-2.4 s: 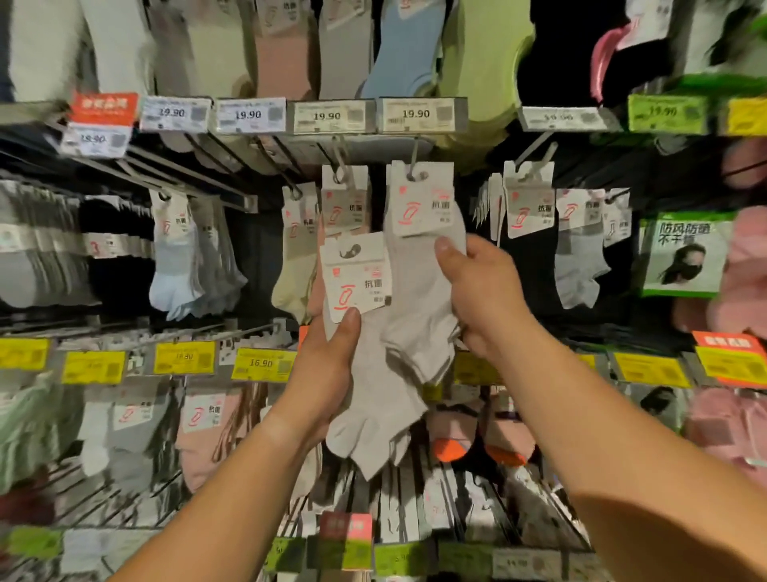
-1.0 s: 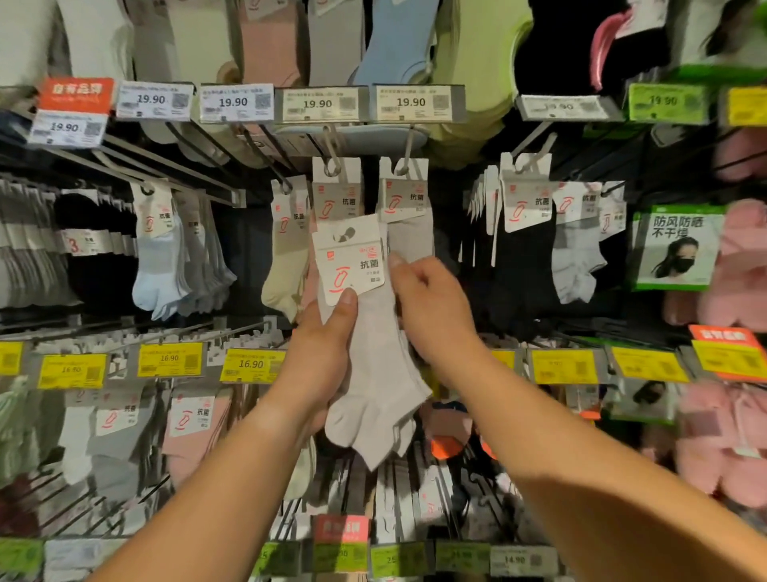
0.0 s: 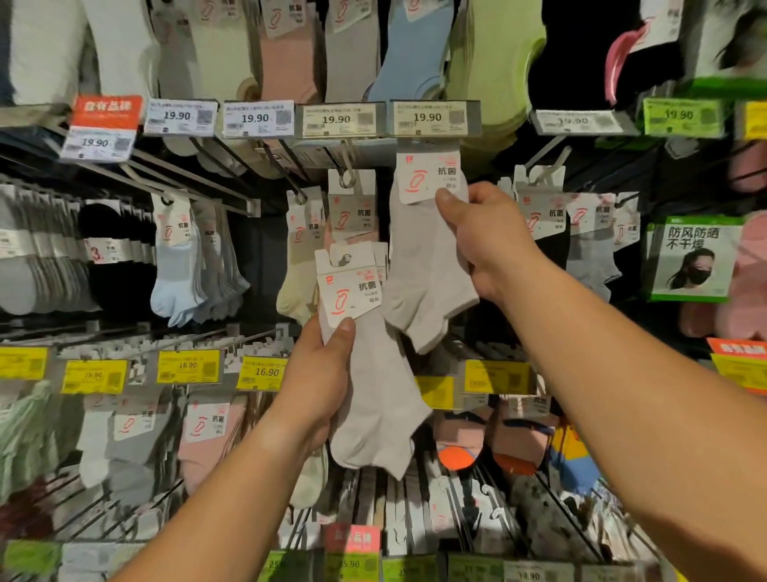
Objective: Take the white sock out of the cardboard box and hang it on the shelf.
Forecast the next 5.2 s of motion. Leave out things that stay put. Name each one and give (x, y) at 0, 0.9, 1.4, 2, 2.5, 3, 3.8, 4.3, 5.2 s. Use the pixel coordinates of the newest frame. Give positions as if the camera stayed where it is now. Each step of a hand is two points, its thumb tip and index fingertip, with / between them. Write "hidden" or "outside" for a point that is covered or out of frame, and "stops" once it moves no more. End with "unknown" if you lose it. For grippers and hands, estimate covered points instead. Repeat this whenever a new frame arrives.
white sock pack: (369, 360) (382, 350) (429, 277) (424, 255) (433, 242) hidden hidden hidden hidden
white sock pack: hidden hidden (363, 333) (356, 334) (385, 335) (425, 256) (423, 245) hidden hidden
white sock pack: hidden hidden hidden hidden (344, 296) (355, 315) (375, 300) (425, 248) (423, 257)
left hand: (347, 320)/(354, 302) (371, 305)/(375, 290) (347, 318)/(356, 305) (337, 313)/(339, 300) (373, 308)/(352, 294) (331, 298)/(337, 294) (347, 284)/(358, 283) (401, 201)/(402, 245) (396, 207)/(402, 216)
right hand: (437, 191)/(438, 199) (367, 298)/(401, 304) (436, 232)/(443, 239) (428, 212)/(439, 214) (385, 277)/(396, 290) (437, 210)/(429, 212) (419, 222)/(425, 234) (442, 180)/(432, 204) (450, 216)/(423, 239)

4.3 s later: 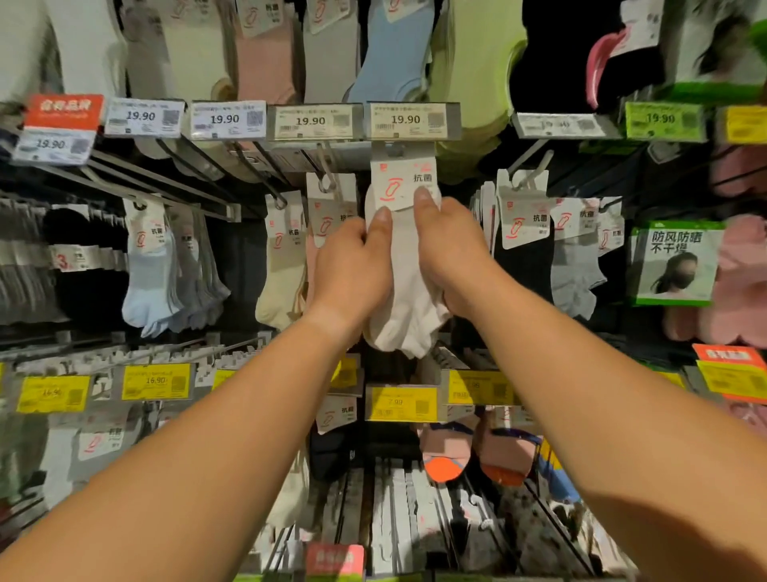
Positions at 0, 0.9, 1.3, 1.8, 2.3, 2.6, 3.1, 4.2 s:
left hand: (379, 206)/(381, 252) (375, 212)/(382, 221) (376, 212)/(401, 227) unknown
right hand: (422, 184)/(412, 208) (432, 221)/(405, 245) (440, 218)/(426, 245) unknown

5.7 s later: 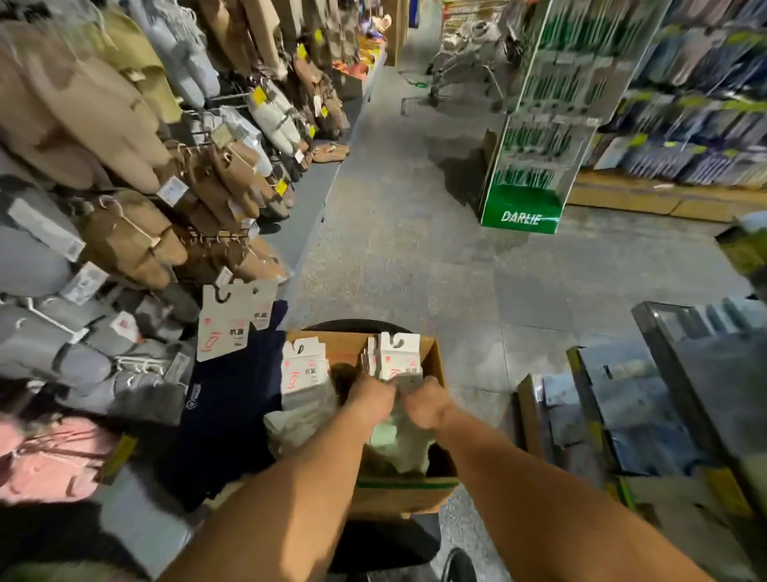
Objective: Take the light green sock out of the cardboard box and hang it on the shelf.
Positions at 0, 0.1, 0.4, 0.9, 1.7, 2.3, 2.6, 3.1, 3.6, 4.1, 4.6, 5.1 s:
light green sock pack: (401, 408) (397, 409) (396, 410) (396, 408) (246, 466) hidden hidden hidden hidden hidden hidden hidden
left hand: (391, 383)/(378, 387) (393, 384)/(380, 389) (394, 393)/(382, 383) (398, 389)/(395, 382) (179, 412)/(184, 407) unknown
right hand: (414, 391)/(411, 390) (406, 397)/(405, 398) (397, 399)/(401, 393) (389, 394)/(395, 389) (213, 427)/(195, 383) unknown

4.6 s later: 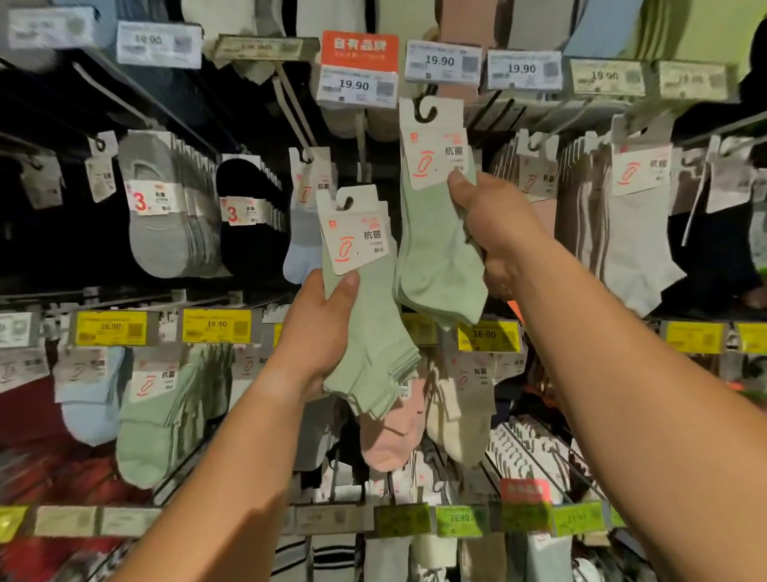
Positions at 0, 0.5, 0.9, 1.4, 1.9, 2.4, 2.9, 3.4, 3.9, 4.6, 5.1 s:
light green sock pack: (439, 218) (421, 205) (398, 202) (398, 202) hidden hidden hidden hidden hidden hidden hidden
light green sock pack: (366, 306) (358, 300) (354, 302) (378, 281) (438, 224) (427, 204) (410, 220) (410, 220) hidden hidden hidden
light green sock pack: hidden hidden hidden hidden (366, 284) (362, 283) (359, 275) (401, 265) (431, 208) (410, 217) hidden
light green sock pack: hidden hidden hidden hidden hidden hidden hidden (355, 257) (364, 275) (367, 275) (415, 222)
left hand: (353, 267)/(357, 267) (342, 264)/(351, 259) (339, 267)/(347, 261) (356, 228)/(366, 240) (349, 244)/(353, 237) (345, 244)/(347, 240) (343, 239)/(341, 238) (344, 228)/(352, 227) (332, 233)/(346, 234) (355, 237)/(353, 229) (410, 179)/(411, 178)
right hand: (449, 176)/(433, 183) (435, 169)/(436, 171) (433, 211)/(435, 210) (375, 247)/(407, 259) (450, 202)/(454, 212) (435, 162)/(444, 177) (441, 198)/(446, 200) (407, 222)/(413, 254) (450, 165)/(437, 172) (428, 189)/(432, 205) (428, 173)/(421, 187)

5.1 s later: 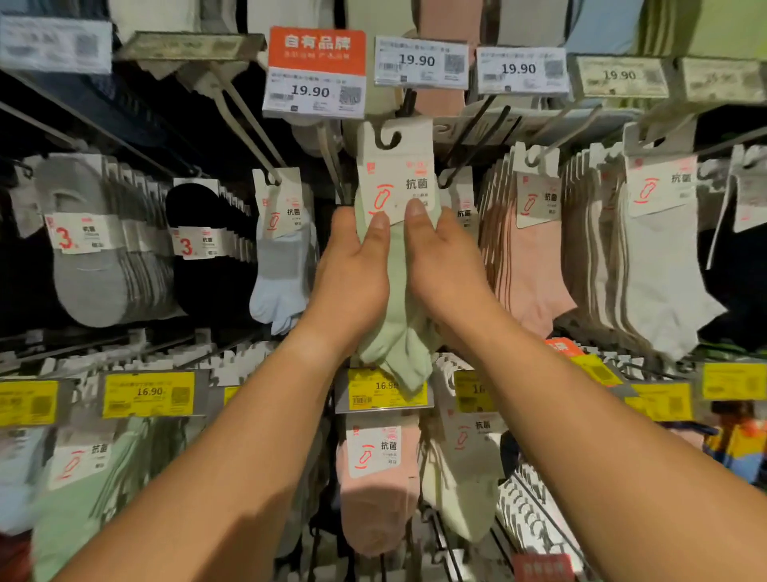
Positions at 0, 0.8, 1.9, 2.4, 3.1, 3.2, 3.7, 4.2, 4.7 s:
left hand: (386, 206)/(388, 203) (389, 195)/(381, 203) (594, 363)/(582, 359) unknown
right hand: (409, 196)/(403, 213) (411, 190)/(413, 218) (600, 387)/(607, 367) unknown

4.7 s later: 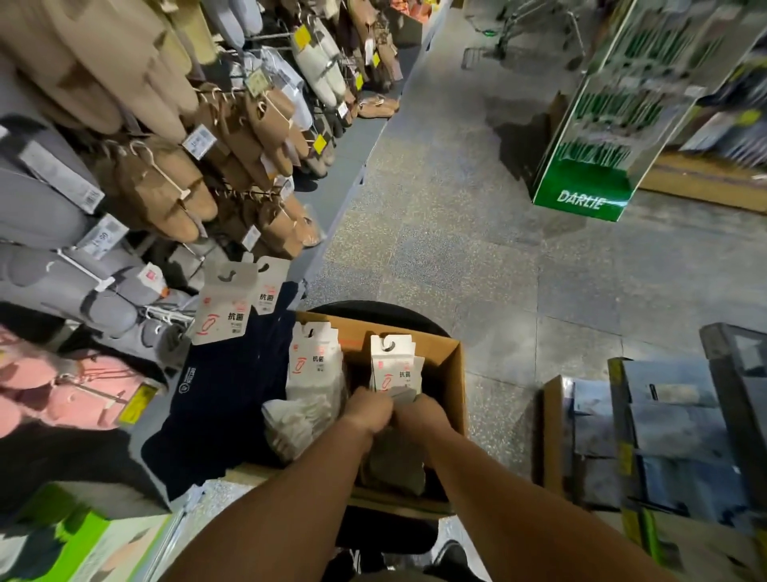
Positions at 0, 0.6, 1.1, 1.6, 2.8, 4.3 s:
light green sock pack: (394, 408) (392, 407) (393, 388) (399, 336) hidden hidden
left hand: (388, 401)/(385, 397) (396, 410)/(394, 395) (397, 386)/(396, 376) (396, 322)/(395, 319) unknown
right hand: (393, 409)/(396, 411) (389, 405)/(402, 389) (387, 394)/(400, 388) (399, 356)/(395, 330) unknown

